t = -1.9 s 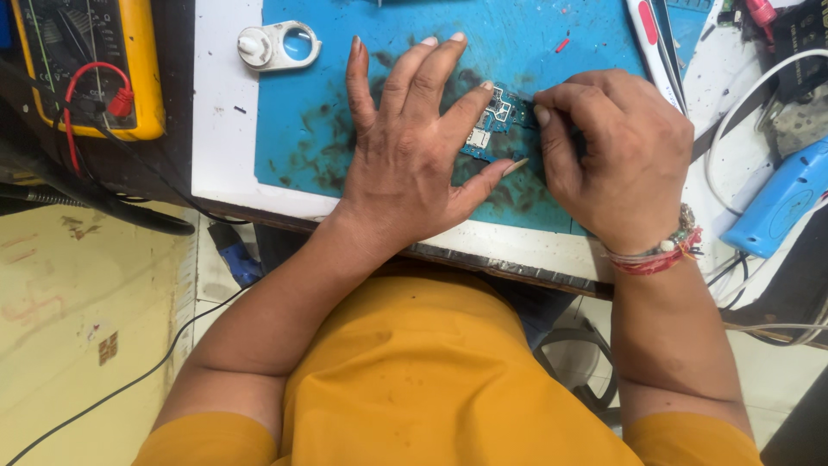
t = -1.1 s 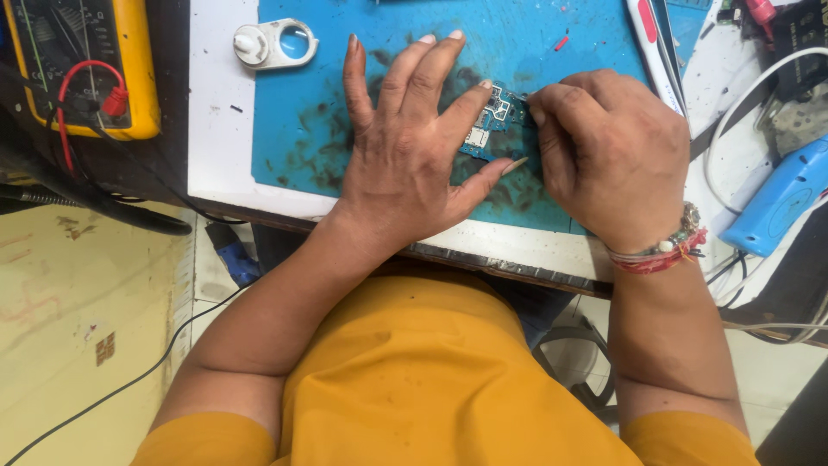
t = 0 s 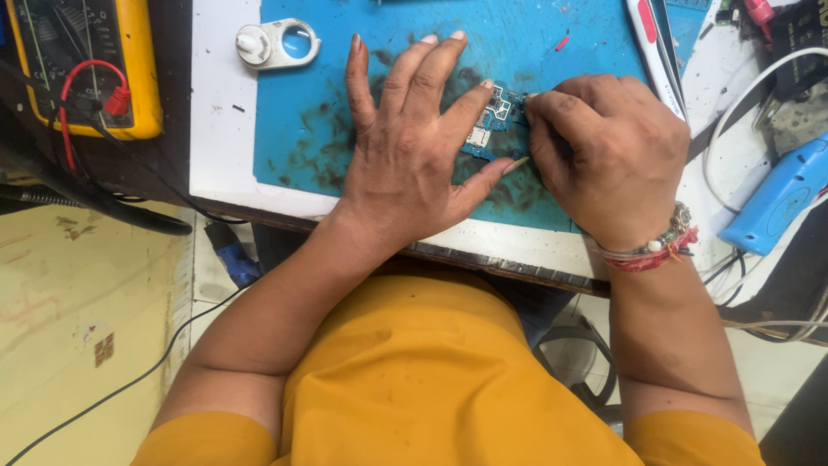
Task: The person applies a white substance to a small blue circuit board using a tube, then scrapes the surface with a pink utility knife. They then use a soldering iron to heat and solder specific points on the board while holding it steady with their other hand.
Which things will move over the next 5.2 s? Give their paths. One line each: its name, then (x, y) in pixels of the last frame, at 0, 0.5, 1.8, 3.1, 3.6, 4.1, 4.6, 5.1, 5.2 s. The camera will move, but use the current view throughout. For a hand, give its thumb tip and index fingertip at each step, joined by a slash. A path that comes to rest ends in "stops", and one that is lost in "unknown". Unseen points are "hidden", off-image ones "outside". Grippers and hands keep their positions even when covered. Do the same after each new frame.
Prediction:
small blue circuit board: (492, 120) (493, 121) (491, 120) (474, 102) (484, 114) stops
dark grey soldering iron: hidden hidden hidden hidden hidden hidden hidden (696, 98) (679, 123)
left hand: (504, 170)/(480, 93) (502, 168)/(480, 94) (501, 168)/(478, 94) (494, 185)/(460, 104) unknown
right hand: (543, 117)/(538, 110) (538, 117)/(540, 109) (544, 117)/(536, 110) (531, 109)/(553, 83) (538, 120)/(561, 102) (537, 130)/(556, 115) (535, 172)/(576, 145) (681, 97)/(668, 66) (657, 87)/(643, 67)

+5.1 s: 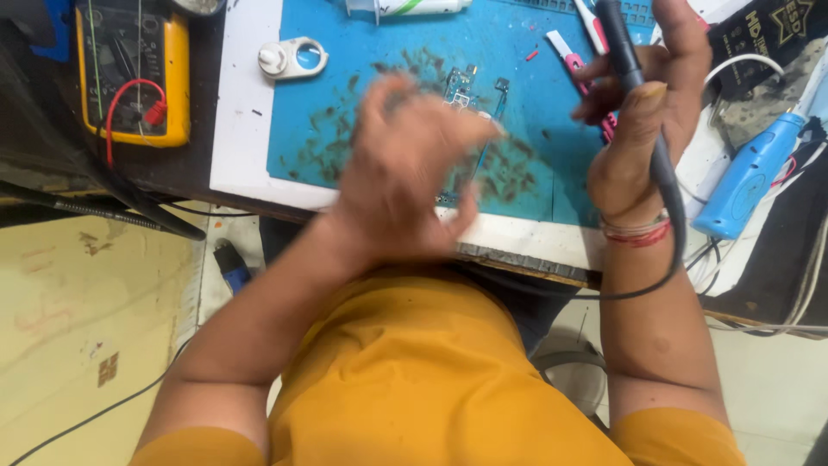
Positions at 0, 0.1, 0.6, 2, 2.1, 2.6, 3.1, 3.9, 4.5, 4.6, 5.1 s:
small blue circuit board: (461, 93) (461, 93) (458, 112) (469, 96) stops
dark grey soldering iron: (633, 84) (621, 107) (550, 136) (537, 158) stops
left hand: (472, 187)/(497, 131) (441, 149)/(462, 74) (445, 141)/(447, 61) (436, 140)/(432, 121) stops
right hand: (617, 82)/(607, 59) (596, 75)/(586, 61) (539, 128)/(531, 116) (485, 131)/(506, 126) (485, 131)/(507, 126) (485, 131)/(507, 126) stops

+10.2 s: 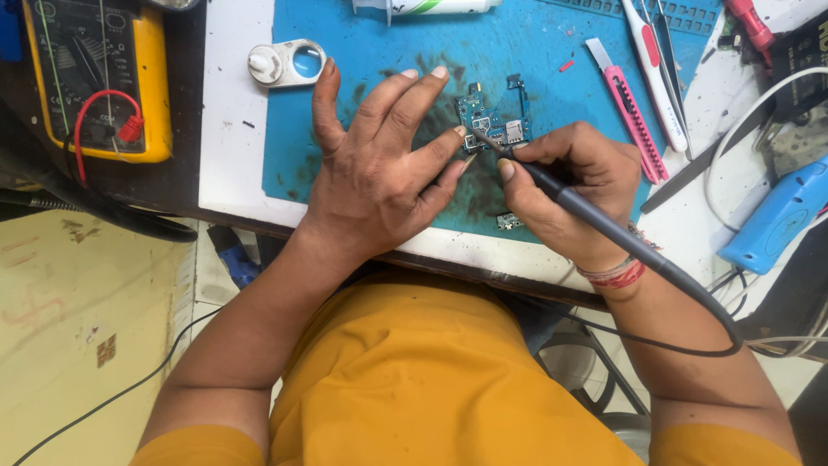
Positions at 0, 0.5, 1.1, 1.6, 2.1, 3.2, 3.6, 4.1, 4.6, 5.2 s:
small blue circuit board: (490, 124) (490, 124) (489, 125) (490, 125) (488, 124) (485, 139) (467, 151) (469, 158) (462, 117) (459, 105)
dark grey soldering iron: (568, 198) (566, 197) (564, 197) (567, 197) (564, 196) (598, 156) (646, 176) (617, 173) (592, 169) (576, 186)
left hand: (456, 166)/(449, 143) (456, 167)/(449, 143) (456, 167)/(449, 144) (456, 166)/(449, 143) (456, 167)/(449, 144) (438, 171)/(470, 99) (466, 177)/(447, 114) (485, 191)/(478, 117) (460, 159)/(459, 131) (459, 151)/(458, 130)
right hand: (506, 163)/(526, 156) (506, 163)/(525, 155) (505, 163)/(524, 156) (506, 161)/(525, 152) (506, 158)/(523, 150) (567, 116)/(583, 90) (616, 121)/(641, 80) (574, 130)/(594, 98) (535, 135)/(547, 131) (514, 152)/(540, 148)

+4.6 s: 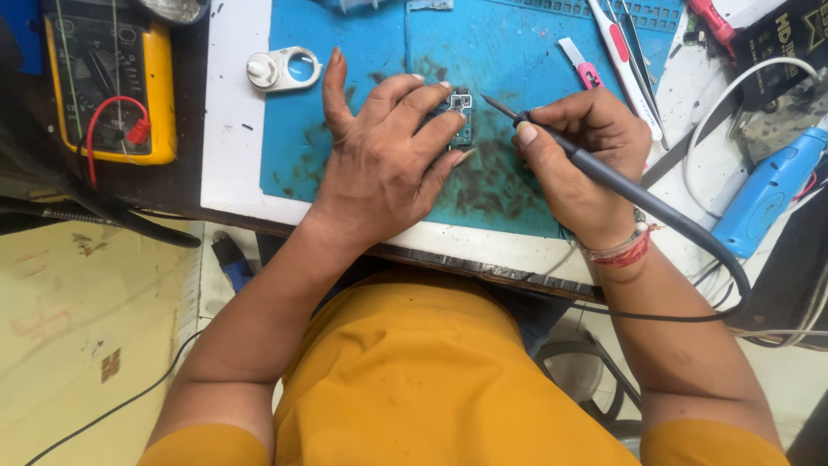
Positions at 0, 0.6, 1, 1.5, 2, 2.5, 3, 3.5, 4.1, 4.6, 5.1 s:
small blue circuit board: (457, 114) (451, 97) (452, 98) (453, 97) (452, 97) (455, 99) (454, 98) (455, 98) (455, 99) (457, 98) (458, 105)
dark grey soldering iron: (582, 160) (568, 180) (568, 181) (569, 181) (567, 180) (568, 180) (567, 180) (568, 179) (569, 177) (575, 176) (578, 175)
right hand: (527, 129)/(539, 125) (507, 146)/(532, 142) (506, 146)/(531, 144) (507, 146)/(531, 144) (508, 145)/(531, 143) (506, 144)/(529, 141) (506, 144)/(528, 141) (506, 143)/(529, 140) (508, 141)/(529, 139) (512, 136)/(533, 134) (520, 132)/(538, 131)

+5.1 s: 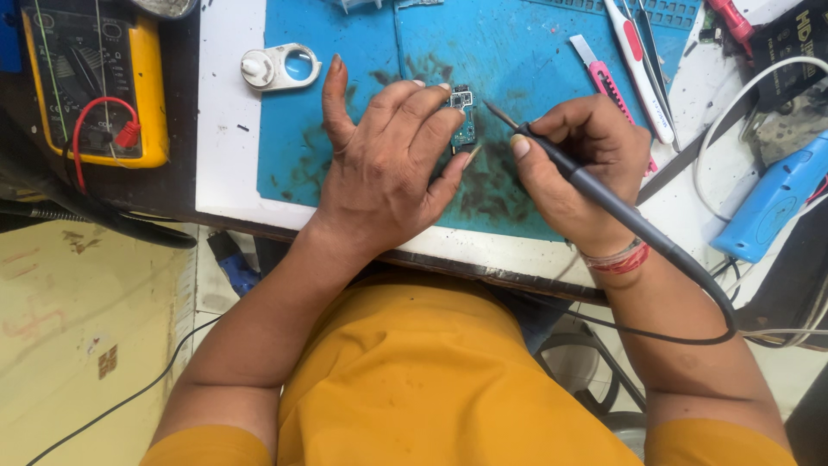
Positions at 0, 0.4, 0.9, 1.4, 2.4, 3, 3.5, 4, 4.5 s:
small blue circuit board: (462, 113) (462, 118) (455, 134) (454, 144) stops
dark grey soldering iron: (581, 179) (573, 157) (526, 150) stops
white and green syringe tube: (362, 4) (362, 4) (362, 4) (405, 14) (493, 35) (500, 41) (504, 44) stops
metal tweezers: (652, 57) (652, 57) (652, 57) (658, 71) (627, 168) (631, 160) (636, 152) stops
left hand: (461, 156)/(452, 120) (462, 160)/(449, 123) (448, 135)/(437, 101) unknown
right hand: (523, 136)/(542, 136) (526, 116)/(546, 92) (645, 92)/(643, 71) (664, 93)/(667, 94) (627, 166)/(646, 114) (626, 152)/(638, 111) (633, 141)/(640, 110) (626, 136)/(639, 106) (628, 129)/(638, 104)

